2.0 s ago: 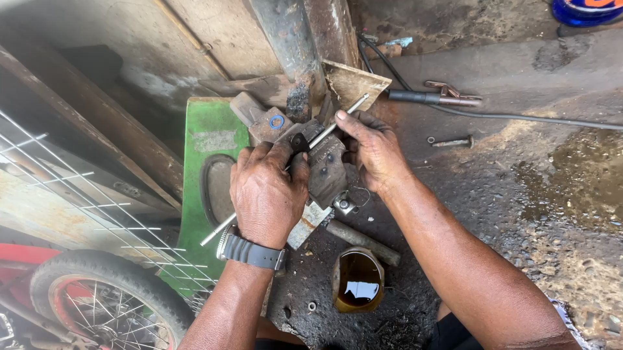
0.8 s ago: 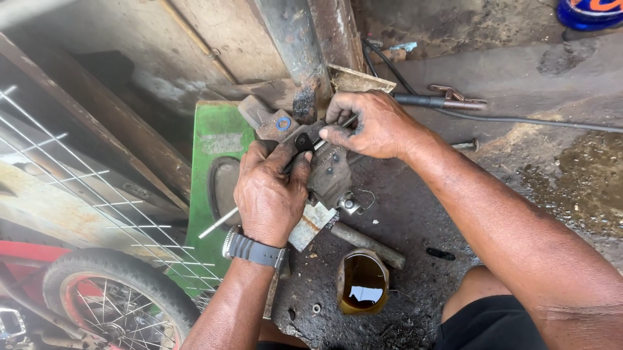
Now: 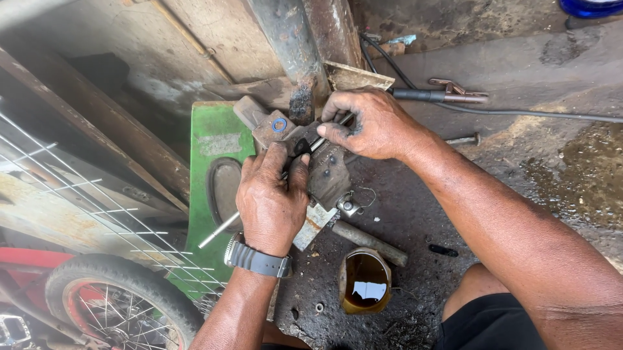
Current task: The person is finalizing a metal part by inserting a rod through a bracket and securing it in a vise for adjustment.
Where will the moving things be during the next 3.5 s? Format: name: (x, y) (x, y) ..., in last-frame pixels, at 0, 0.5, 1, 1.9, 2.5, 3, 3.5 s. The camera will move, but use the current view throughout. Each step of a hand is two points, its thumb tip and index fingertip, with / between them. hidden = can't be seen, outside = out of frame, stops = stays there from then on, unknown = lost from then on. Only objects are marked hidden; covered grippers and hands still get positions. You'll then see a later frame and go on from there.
steel vise handle: (348, 207) (348, 207) (348, 207) (320, 235) (337, 195) (322, 234) (338, 201)
right hand: (324, 129)/(324, 121) (326, 132)/(325, 125) (324, 130)/(326, 125) (337, 264)/(317, 233) (339, 255)/(336, 204) (344, 253)/(320, 249) (329, 266)/(325, 222)

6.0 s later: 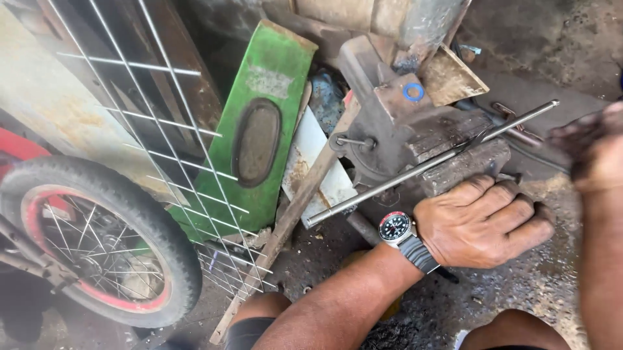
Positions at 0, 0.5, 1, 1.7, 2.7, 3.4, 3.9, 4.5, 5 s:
steel vise handle: (501, 182) (492, 185) (473, 198) (449, 213) stops
large flat-headed steel bolt: (511, 177) (511, 177) (511, 177) (511, 177) (511, 177) (511, 177) (500, 171) (537, 200) (550, 239)
left hand: (541, 215)/(534, 223) (521, 226)/(522, 225) (495, 225)/(494, 227) (417, 158)/(433, 152) (454, 141)/(459, 132) (548, 155)/(524, 137) unknown
right hand: outside/(598, 123) (569, 117)/(533, 104) (499, 141)/(481, 141) (515, 147)/(501, 127) (507, 151)/(497, 137) (501, 202)/(500, 200) (493, 184)/(487, 176) (513, 207)/(523, 197) (548, 232)/(544, 214)

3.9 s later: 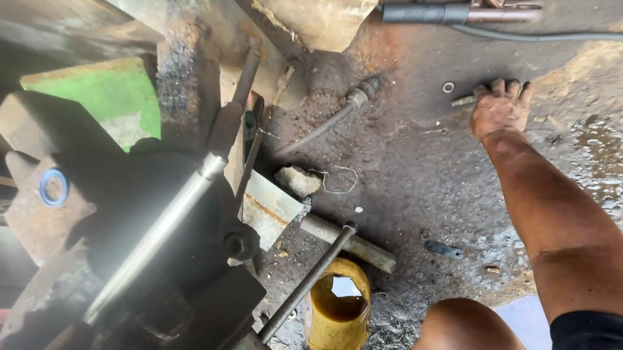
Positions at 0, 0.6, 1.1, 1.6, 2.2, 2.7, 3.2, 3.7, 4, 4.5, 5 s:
large flat-headed steel bolt: (479, 97) (519, 154) outside hidden hidden hidden hidden hidden hidden hidden hidden
right hand: (486, 108)/(479, 97) (508, 150)/(517, 133) (447, 338)/(425, 312) unknown

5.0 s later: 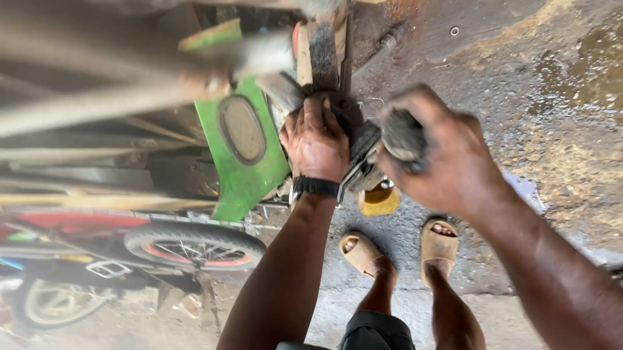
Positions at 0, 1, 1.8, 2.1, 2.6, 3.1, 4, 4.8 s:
large flat-headed steel bolt: (391, 136) (378, 187) (456, 155) (501, 140) (415, 168) (411, 167) (400, 180) (484, 202)
left hand: (328, 109)/(320, 102) (383, 222)/(397, 216) (378, 159)/(400, 164) (392, 155)/(403, 151) (394, 166)/(410, 163) (387, 171)/(404, 165) (397, 158)/(402, 155) (389, 175)/(360, 147)
right hand: (381, 148)/(388, 112) (382, 182)/(382, 181) (467, 156)/(473, 134) (516, 150)/(544, 142) (425, 175)/(422, 168) (424, 175)/(410, 159) (417, 186)/(407, 180) (488, 201)/(490, 209)

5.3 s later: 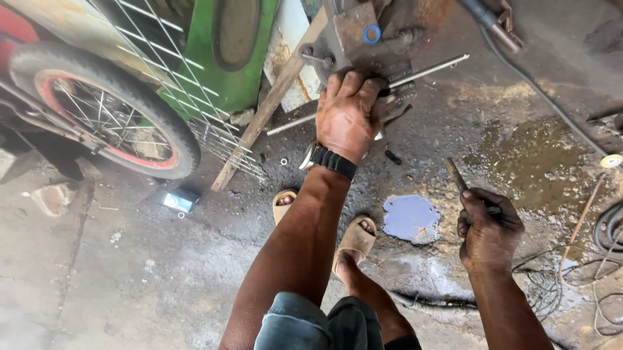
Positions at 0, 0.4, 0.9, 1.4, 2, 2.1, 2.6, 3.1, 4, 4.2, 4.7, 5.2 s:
large flat-headed steel bolt: (467, 192) (458, 199) (423, 221) (420, 165) (403, 120) (405, 117) (418, 180) (527, 258) outside outside (495, 75) (527, 43)
small steel nut: (284, 161) (284, 161) (284, 161) (284, 161) (283, 158) (280, 159) (335, 172) (520, 216) outside outside hidden hidden
small steel ring washer: (453, 64) (453, 64) (453, 64) (453, 64) (453, 64) (453, 64) (453, 64) (453, 64) (453, 64) (453, 64) (453, 64) (490, 51)
left hand: (375, 103)/(380, 81) (375, 97)/(382, 78) (304, 246)/(297, 237) (291, 212)/(292, 205) (285, 162)/(281, 159) (285, 162)/(282, 162) (321, 182)/(321, 178) (508, 221)/(507, 210) outside outside (494, 59)/(491, 68) (537, 35)/(524, 43)
right hand: (464, 192)/(470, 192) (454, 203)/(460, 200) (416, 218)/(425, 218) (415, 167)/(415, 167) (399, 124)/(401, 119) (400, 122)/(403, 117) (425, 197)/(425, 179) (547, 305)/(541, 270) outside outside (469, 71)/(466, 65) (485, 53)/(489, 45)

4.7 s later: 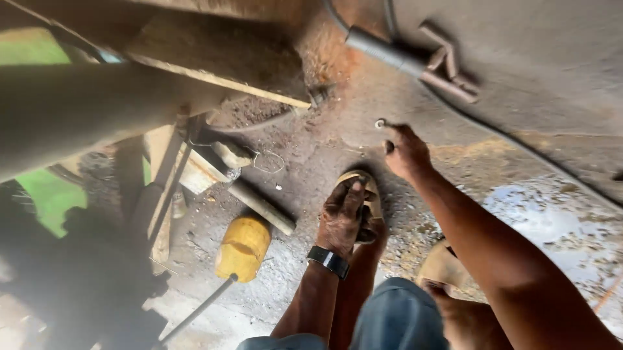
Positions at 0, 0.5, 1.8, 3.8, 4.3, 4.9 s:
small steel ring washer: (380, 123) (393, 131) hidden hidden hidden hidden
left hand: (358, 183)/(365, 185) (368, 194)/(371, 186) unknown

